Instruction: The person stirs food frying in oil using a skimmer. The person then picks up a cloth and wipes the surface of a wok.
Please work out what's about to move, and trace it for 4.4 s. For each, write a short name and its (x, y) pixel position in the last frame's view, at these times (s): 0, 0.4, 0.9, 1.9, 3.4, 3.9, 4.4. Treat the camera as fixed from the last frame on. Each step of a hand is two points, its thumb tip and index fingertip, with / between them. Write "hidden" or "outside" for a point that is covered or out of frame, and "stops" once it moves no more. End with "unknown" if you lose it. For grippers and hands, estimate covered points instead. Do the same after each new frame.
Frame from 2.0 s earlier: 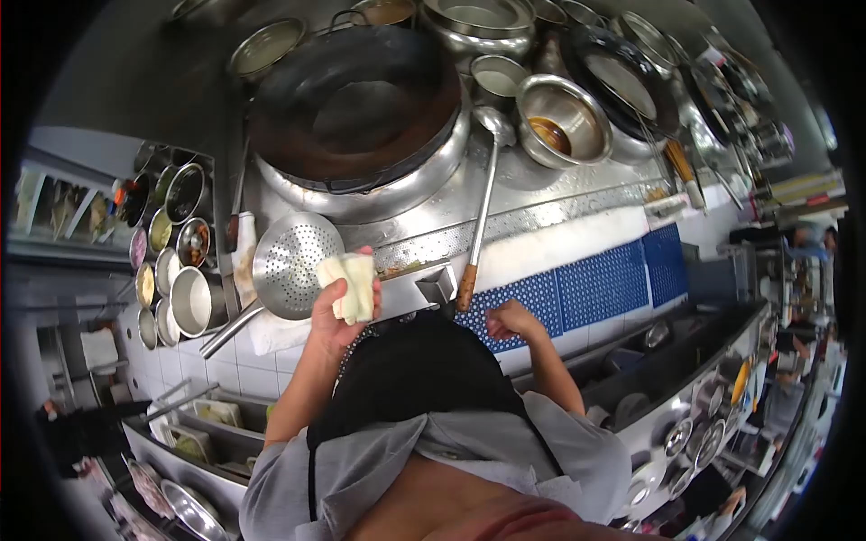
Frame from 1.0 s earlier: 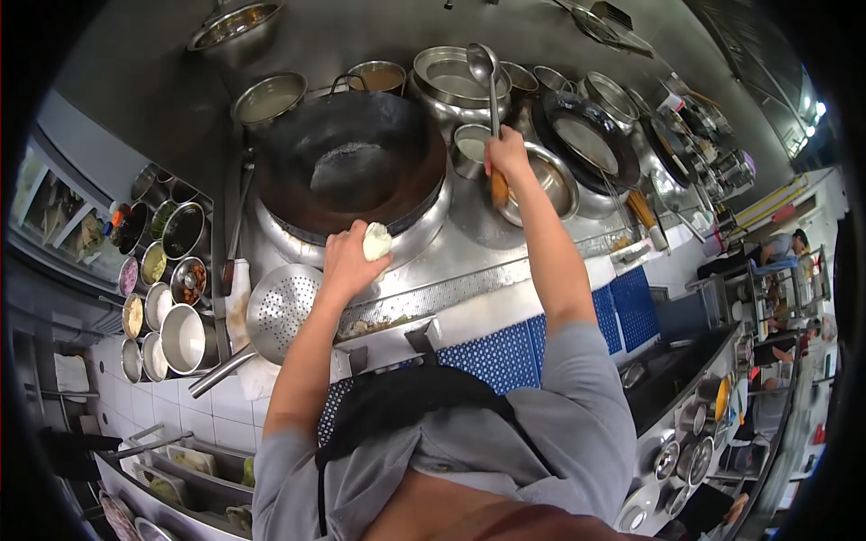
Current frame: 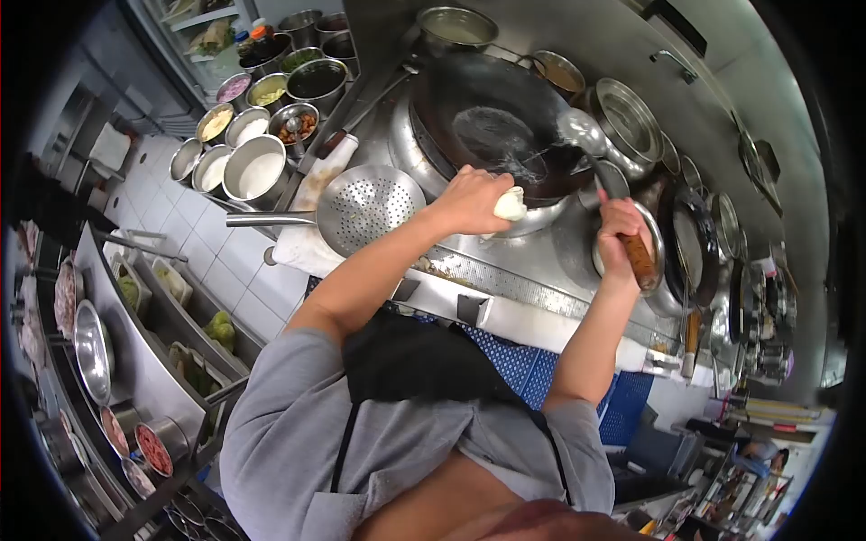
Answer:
folded white cloth: (509, 204) (507, 208) (497, 221) (495, 195) (502, 203) (503, 199) (492, 220)
steel ladle with wooden handle: (606, 196) (574, 215) (539, 298) (537, 312) stops
left hand: (505, 222)/(504, 194) (502, 223)/(503, 196) (493, 233)/(503, 207) (505, 209)/(501, 183) (506, 216)/(504, 190) (508, 215)/(506, 187) (489, 233)/(498, 205)
right hand: (628, 199)/(605, 188) (556, 240)/(563, 227) (510, 332)/(537, 323) (487, 494)/(494, 495) (468, 490)/(467, 496) stops

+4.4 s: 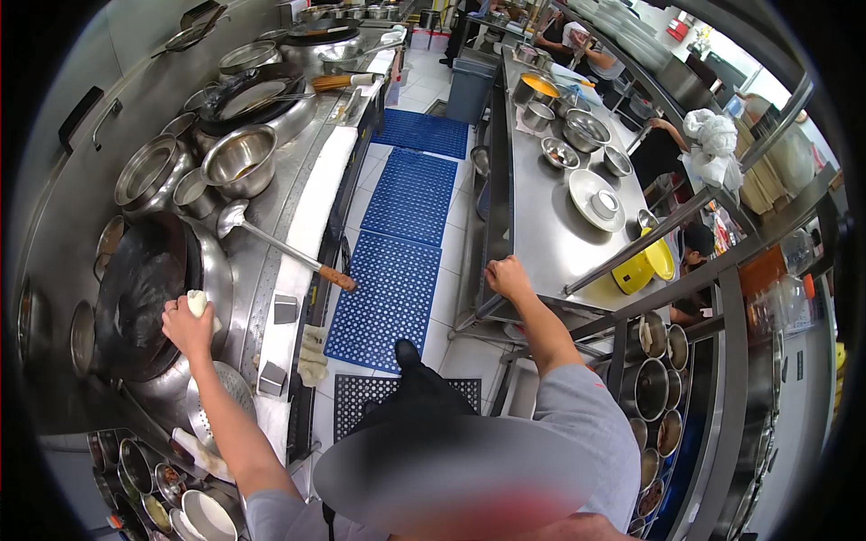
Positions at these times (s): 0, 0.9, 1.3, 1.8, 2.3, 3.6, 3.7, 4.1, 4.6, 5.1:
folded white cloth: (198, 304) (229, 350) (250, 439) hidden hidden (183, 312) stops
left hand: (207, 306)/(186, 300) (223, 343)/(219, 329) (229, 437)/(268, 449) unknown

